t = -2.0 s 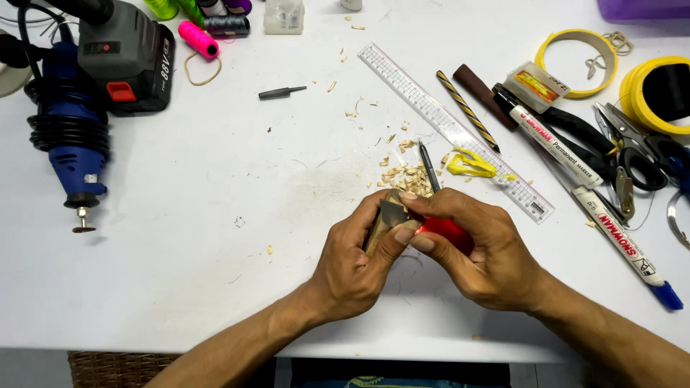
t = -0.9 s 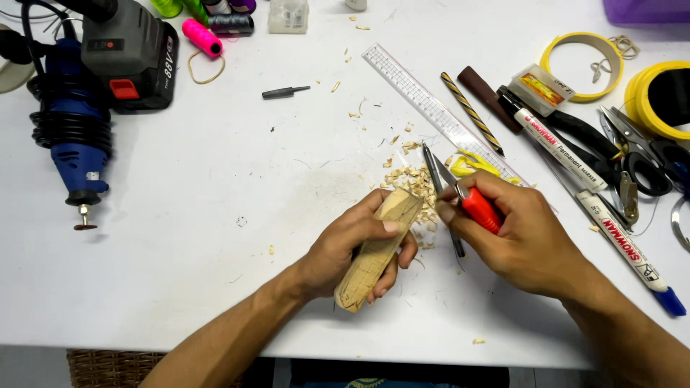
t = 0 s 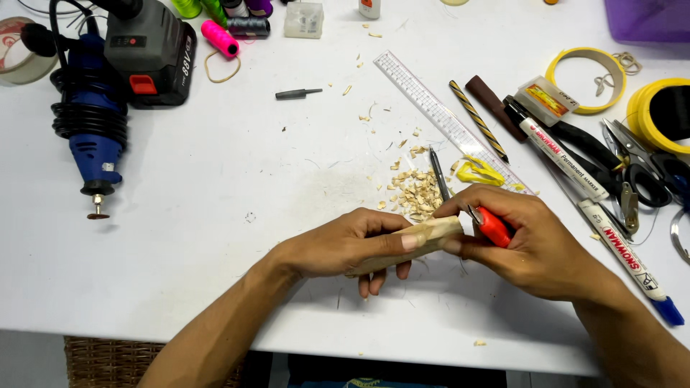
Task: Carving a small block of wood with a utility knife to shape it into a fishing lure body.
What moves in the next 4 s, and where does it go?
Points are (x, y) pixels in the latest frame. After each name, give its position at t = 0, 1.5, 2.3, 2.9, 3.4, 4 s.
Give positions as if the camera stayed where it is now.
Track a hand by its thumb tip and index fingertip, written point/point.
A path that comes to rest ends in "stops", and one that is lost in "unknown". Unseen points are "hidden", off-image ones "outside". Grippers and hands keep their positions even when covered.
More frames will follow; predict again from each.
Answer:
small wooden block: (404, 246) (392, 246) (390, 255) (391, 240) (396, 223) (398, 221)
red-handled utility knife: (491, 225) (492, 217) (491, 217) (492, 217) (481, 215) (458, 230)
left hand: (417, 241)/(416, 261) (383, 179)/(420, 255) (380, 177)/(419, 258) (398, 195)/(410, 244) (414, 244)/(411, 209) (419, 239)/(431, 186)
right hand: (445, 246)/(436, 221) (457, 229)/(444, 193) (457, 229)/(442, 196) (458, 227)/(447, 190) (464, 219)/(448, 173) (437, 239)/(439, 174)

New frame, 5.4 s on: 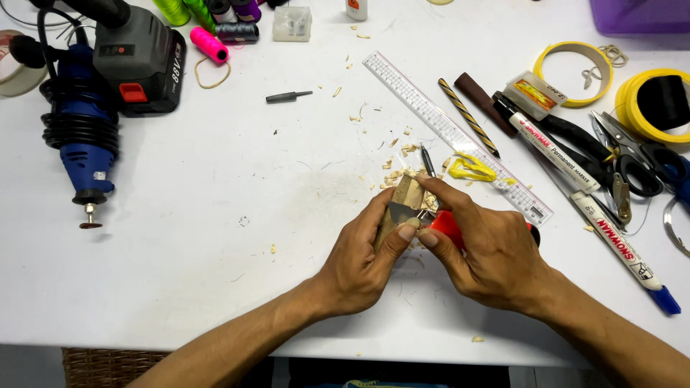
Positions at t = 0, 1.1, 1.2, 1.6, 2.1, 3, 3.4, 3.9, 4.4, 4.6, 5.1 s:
red-handled utility knife: (450, 226) (456, 214) (464, 205) (450, 225) (453, 225) (454, 222) (453, 223) (454, 223) (452, 223) stops
left hand: (409, 226)/(408, 185) (416, 219)/(413, 183) (417, 224)/(409, 178) (414, 235)/(404, 178) (409, 226)/(402, 172) (411, 223)/(411, 193) (409, 222)/(404, 172) (409, 224)/(400, 170) (407, 222)/(401, 178) (407, 222)/(400, 183) (407, 220)/(405, 191)
right hand: (426, 233)/(430, 177) (437, 214)/(435, 161) (447, 199)/(452, 142) (426, 234)/(426, 168) (427, 232)/(432, 172) (428, 229)/(429, 186) (427, 231)/(428, 172) (429, 233)/(430, 174) (426, 230)/(426, 175) (424, 229)/(426, 178) (420, 228)/(423, 180)

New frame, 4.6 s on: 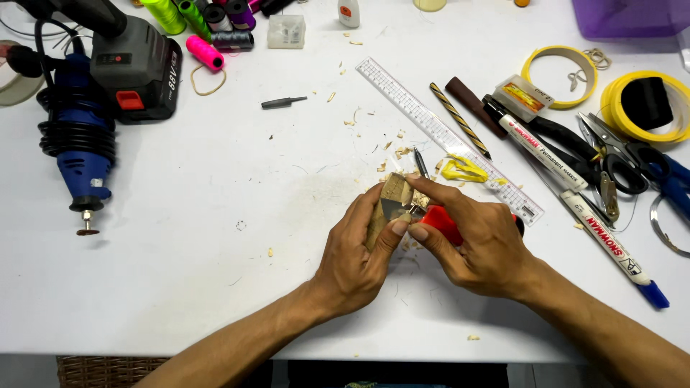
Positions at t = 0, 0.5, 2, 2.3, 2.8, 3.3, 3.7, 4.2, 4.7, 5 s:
red-handled utility knife: (441, 223) (438, 224) (448, 223) (444, 222) (445, 221) (443, 221) (439, 222) (452, 204) (443, 223) (443, 226)
left hand: (399, 222)/(392, 184) (399, 220)/(396, 192) (408, 229)/(398, 174) (404, 228)/(392, 170) (400, 225)/(397, 176) (401, 223)/(394, 180) (403, 223)/(393, 191) (413, 221)/(397, 180) (408, 228)/(401, 176) (403, 228)/(408, 177)
right hand: (417, 229)/(417, 179) (413, 229)/(414, 181) (423, 233)/(417, 172) (421, 232)/(417, 171) (421, 232)/(415, 176) (420, 232)/(414, 177) (416, 228)/(411, 184) (434, 202)/(425, 150) (422, 233)/(422, 165) (421, 237)/(421, 168)

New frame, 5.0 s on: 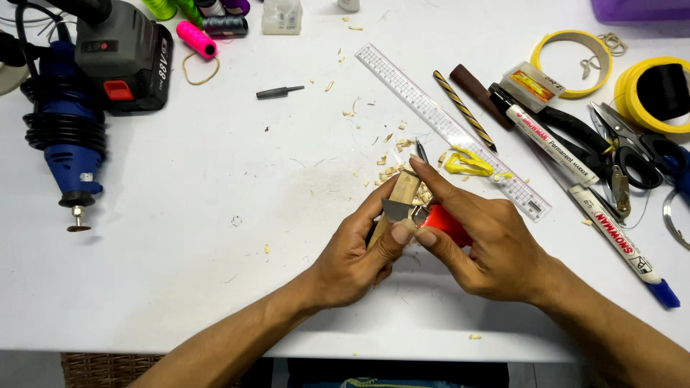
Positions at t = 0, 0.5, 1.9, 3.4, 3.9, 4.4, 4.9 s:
left hand: (404, 227)/(410, 172) (407, 226)/(414, 178) (409, 221)/(411, 219) (407, 226)/(404, 184) (410, 226)/(408, 189) (411, 222)/(408, 205) (407, 220)/(402, 197)
right hand: (423, 236)/(423, 163) (422, 236)/(422, 173) (420, 234)/(411, 194) (427, 232)/(415, 186) (427, 234)/(415, 188) (421, 232)/(411, 191) (416, 230)/(409, 191)

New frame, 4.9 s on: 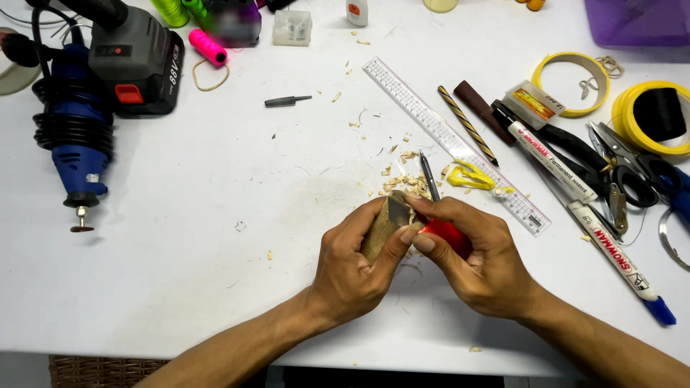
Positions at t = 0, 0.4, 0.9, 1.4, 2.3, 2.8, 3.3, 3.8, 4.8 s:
red-handled utility knife: (446, 236) (450, 229) (456, 232) (459, 232) (457, 219) (455, 234) (455, 240) (455, 240) (450, 244)
left hand: (411, 231)/(405, 208) (413, 226)/(410, 203) (416, 231)/(415, 214) (415, 236)/(416, 202) (420, 237)/(396, 184) (413, 243)/(396, 181) (413, 243)/(396, 192) (413, 239)/(401, 197) (411, 235)/(396, 204)
right hand: (419, 241)/(413, 202) (429, 238)/(415, 193) (432, 242)/(417, 194) (433, 245)/(420, 197) (442, 226)/(431, 165) (433, 251)/(421, 190) (429, 249)/(418, 192) (430, 247)/(417, 198) (425, 246)/(415, 200)

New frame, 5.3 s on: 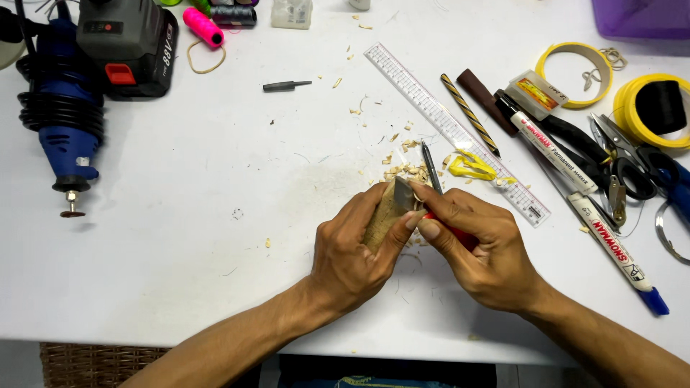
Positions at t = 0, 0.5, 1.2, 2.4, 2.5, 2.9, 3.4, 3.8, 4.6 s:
small wooden block: (383, 221) (385, 211) (385, 221) (384, 210) (384, 211) (384, 219) (395, 227) (389, 202) (383, 205)
red-handled utility knife: (451, 230) (457, 219) (450, 230) (475, 202) (481, 200) (475, 201) (478, 210) (505, 192) (506, 194)
left hand: (412, 218)/(397, 187) (418, 228)/(403, 176) (414, 226)/(411, 193) (409, 213)/(412, 192) (404, 205)/(407, 212) (405, 221)/(394, 202) (417, 232)/(421, 219) (386, 206)/(390, 189) (372, 215)/(388, 193)
right hand: (424, 226)/(415, 183) (440, 229)/(436, 161) (426, 237)/(419, 179) (442, 205)/(439, 187) (448, 199)/(468, 215) (443, 206)/(452, 186) (439, 220)/(440, 205) (473, 175)/(453, 181) (467, 192)/(457, 180)

